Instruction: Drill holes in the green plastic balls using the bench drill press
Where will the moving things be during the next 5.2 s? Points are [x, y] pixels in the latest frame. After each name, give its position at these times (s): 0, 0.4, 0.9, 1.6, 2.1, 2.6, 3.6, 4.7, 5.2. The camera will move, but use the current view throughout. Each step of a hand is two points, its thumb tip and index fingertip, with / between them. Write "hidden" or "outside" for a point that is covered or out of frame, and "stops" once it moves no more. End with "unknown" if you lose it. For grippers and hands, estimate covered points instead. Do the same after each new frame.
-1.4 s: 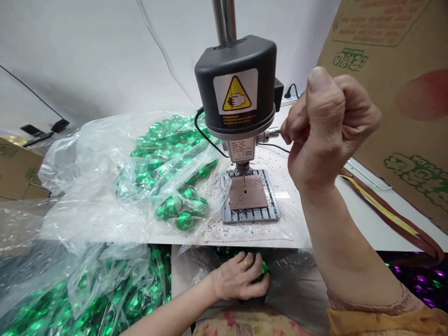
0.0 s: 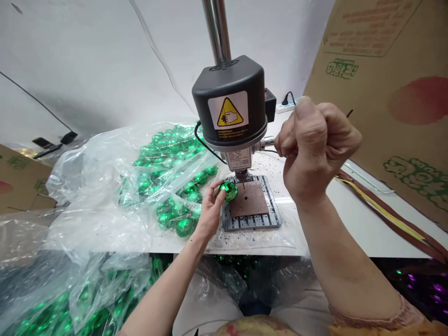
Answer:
shiny green plastic ball: [229, 190] [238, 190] [241, 186] [243, 192] [246, 194] [247, 193] [247, 193] hidden hidden
left hand: [224, 189]/[222, 181] [237, 189]/[233, 180] [239, 184]/[241, 180] [247, 196]/[240, 184] [250, 200]/[242, 186] [251, 200]/[243, 186] [251, 200]/[243, 186] [214, 196]/[216, 193] [218, 182]/[216, 171]
right hand: [301, 102]/[292, 150] [308, 107]/[288, 146] [297, 94]/[295, 149] [298, 85]/[298, 142] [296, 91]/[296, 144] [299, 136]/[299, 173] [289, 153]/[303, 184] [297, 102]/[298, 149] [296, 103]/[293, 149]

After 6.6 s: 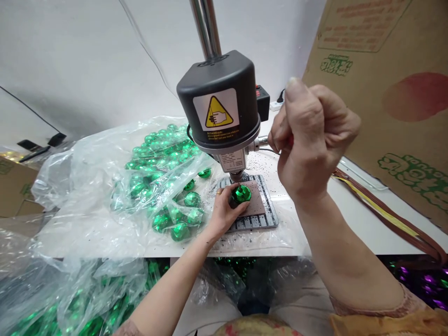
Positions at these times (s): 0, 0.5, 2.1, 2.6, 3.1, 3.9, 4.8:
shiny green plastic ball: [242, 194] [243, 194] [260, 258] hidden hidden hidden hidden
shiny green plastic ball: [204, 173] [204, 173] [204, 173] [204, 173] [217, 181] [240, 196] [245, 196]
left hand: [246, 201]/[240, 184] [247, 202]/[240, 185] [260, 264]/[266, 259] [209, 195]/[214, 190] unknown
right hand: [287, 87]/[292, 142] [294, 139]/[294, 176] [288, 87]/[293, 139] [291, 93]/[291, 145] [290, 96]/[291, 148] [294, 94]/[289, 147] [284, 67]/[289, 124]

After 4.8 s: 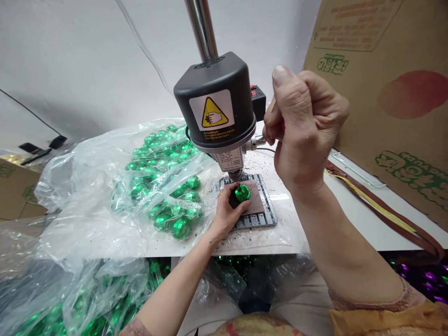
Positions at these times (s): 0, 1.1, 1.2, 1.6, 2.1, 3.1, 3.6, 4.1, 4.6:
shiny green plastic ball: [193, 183] [193, 183] [193, 183] [193, 183] [193, 183] [195, 177] [195, 176] [202, 175] [231, 192]
left hand: [248, 200]/[239, 184] [248, 198]/[239, 184] [248, 198]/[239, 184] [248, 198]/[239, 185] [248, 198]/[238, 185] [205, 189]/[211, 185] [199, 181]/[199, 170] [212, 178]/[209, 164] [236, 198]/[227, 184]
right hand: [275, 68]/[282, 123] [284, 145]/[292, 179] [284, 147]/[292, 181] [279, 154]/[296, 181] [281, 148]/[291, 181] [281, 85]/[285, 136] [283, 85]/[284, 137] [281, 87]/[282, 140] [281, 85]/[284, 140]

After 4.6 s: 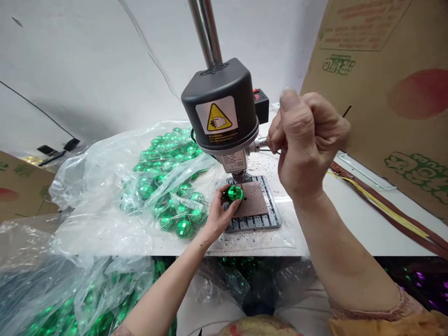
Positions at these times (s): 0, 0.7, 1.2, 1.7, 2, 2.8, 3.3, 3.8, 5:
shiny green plastic ball: [234, 193] [246, 195] [243, 194] [243, 195] [243, 194] [238, 202] [254, 285] hidden hidden
left hand: [239, 199]/[231, 186] [250, 202]/[242, 186] [251, 202]/[242, 187] [251, 202]/[243, 187] [250, 202]/[242, 187] [250, 208]/[240, 194] [263, 284]/[264, 259] [203, 193]/[203, 188] [244, 200]/[236, 187]
right hand: [281, 92]/[286, 143] [274, 76]/[283, 126] [285, 123]/[291, 166] [285, 143]/[295, 178] [282, 152]/[296, 183] [278, 89]/[285, 141] [283, 91]/[288, 139] [284, 96]/[288, 145] [285, 99]/[286, 146]

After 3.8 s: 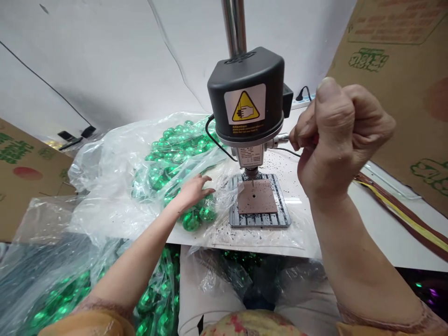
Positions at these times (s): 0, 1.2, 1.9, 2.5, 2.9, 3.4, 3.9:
shiny green plastic ball: hidden [248, 190] [255, 192] [255, 191] [255, 191] [255, 191] [268, 270]
left hand: [211, 186]/[212, 181] [253, 196]/[246, 182] [260, 199]/[251, 183] [260, 199]/[252, 183] [260, 199]/[251, 183] [260, 198]/[250, 182] [274, 294]/[277, 276]
right hand: [324, 84]/[319, 138] [327, 86]/[314, 140] [322, 104]/[317, 154] [314, 142]/[316, 177] [308, 151]/[317, 183] [315, 126]/[314, 169] [324, 76]/[318, 131]

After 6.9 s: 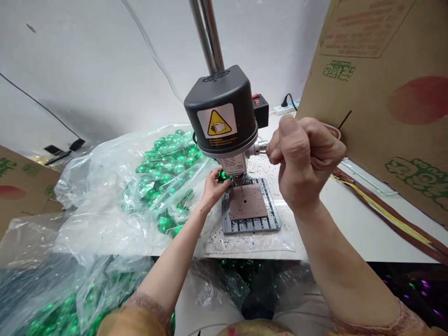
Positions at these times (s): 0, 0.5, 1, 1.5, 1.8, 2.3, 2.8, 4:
shiny green plastic ball: [233, 189] [232, 192] [241, 195] [245, 197] [246, 196] [246, 197] [246, 196] hidden
drill press feed lever: [267, 148] [268, 147] [268, 147] [265, 147] [262, 150] [262, 153] [265, 156] [257, 153]
right hand: [283, 120]/[282, 161] [284, 123]/[283, 163] [285, 121]/[285, 162] [281, 116]/[283, 159] [283, 131]/[284, 169] [284, 152]/[295, 180] [278, 166]/[298, 189] [283, 110]/[286, 152]

